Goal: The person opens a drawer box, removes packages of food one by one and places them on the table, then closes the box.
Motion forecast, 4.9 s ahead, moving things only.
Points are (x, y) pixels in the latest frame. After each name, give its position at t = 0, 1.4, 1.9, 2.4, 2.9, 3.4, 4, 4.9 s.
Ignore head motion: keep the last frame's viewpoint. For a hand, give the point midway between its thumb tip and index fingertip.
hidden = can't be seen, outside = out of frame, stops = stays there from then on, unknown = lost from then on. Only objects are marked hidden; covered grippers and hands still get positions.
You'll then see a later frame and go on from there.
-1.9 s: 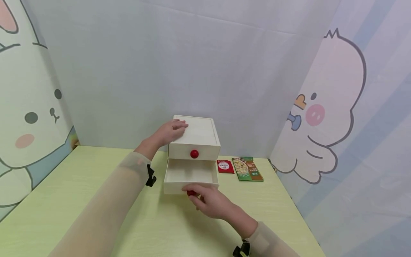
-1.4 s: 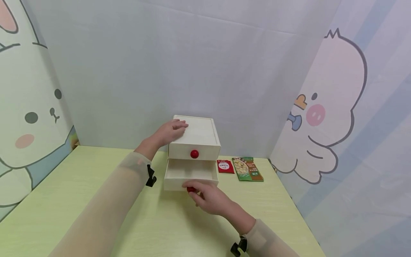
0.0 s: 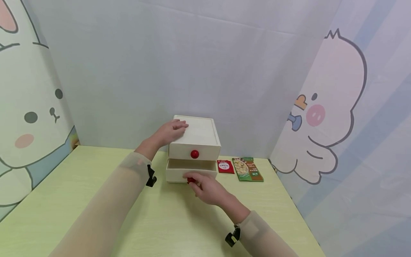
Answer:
right hand: (184, 184) (186, 175) (186, 174) (186, 173) (185, 179) (187, 188) stops

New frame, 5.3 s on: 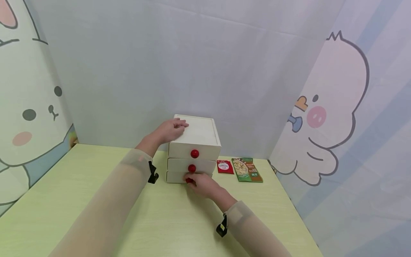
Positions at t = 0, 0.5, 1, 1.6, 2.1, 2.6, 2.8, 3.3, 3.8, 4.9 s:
white bottom drawer with red knob: (186, 177) (186, 177) (185, 177) (185, 179) (186, 182) (186, 185) (186, 186) (186, 188) (186, 190) (185, 194)
right hand: (185, 186) (185, 185) (185, 185) (185, 188) (185, 193) (185, 198) (185, 201) (185, 202) (185, 207) (184, 219)

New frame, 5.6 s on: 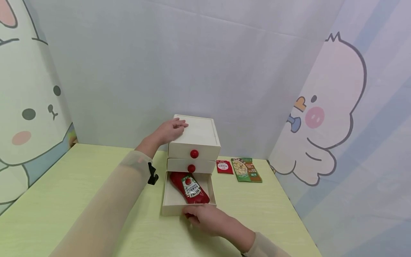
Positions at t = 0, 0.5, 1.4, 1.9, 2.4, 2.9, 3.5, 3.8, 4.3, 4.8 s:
right hand: (184, 223) (183, 227) (183, 230) (184, 229) (184, 231) (189, 222) (194, 192) (193, 188) (191, 192) (185, 190)

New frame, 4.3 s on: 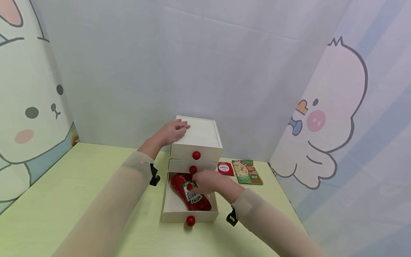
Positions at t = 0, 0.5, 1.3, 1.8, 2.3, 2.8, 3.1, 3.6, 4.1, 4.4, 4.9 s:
red Heinz ketchup pouch: (191, 192) (191, 192) (191, 192) (191, 189) (192, 188) (195, 189) (197, 190) (208, 193) (224, 194) (230, 193) (237, 189)
right hand: (192, 193) (186, 191) (187, 193) (186, 190) (186, 188) (188, 192) (191, 194) (202, 196) (219, 197) (226, 196) (234, 190)

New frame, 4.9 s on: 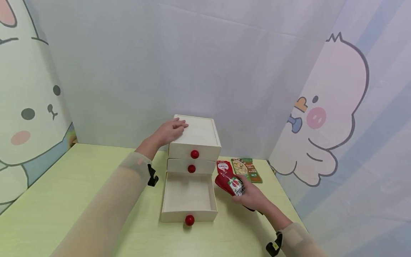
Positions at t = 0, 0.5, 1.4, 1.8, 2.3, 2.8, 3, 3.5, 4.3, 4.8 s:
right hand: (234, 189) (233, 190) (231, 190) (231, 190) (231, 188) (217, 190) (207, 199) (191, 225) (186, 233) (186, 231)

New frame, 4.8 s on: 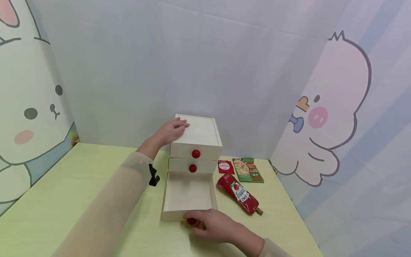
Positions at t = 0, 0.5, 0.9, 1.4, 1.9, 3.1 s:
white bottom drawer with red knob: (190, 197) (190, 195) (189, 193) (189, 189) (189, 186) (187, 179)
right hand: (186, 230) (186, 225) (185, 218) (185, 211) (185, 203) (185, 192)

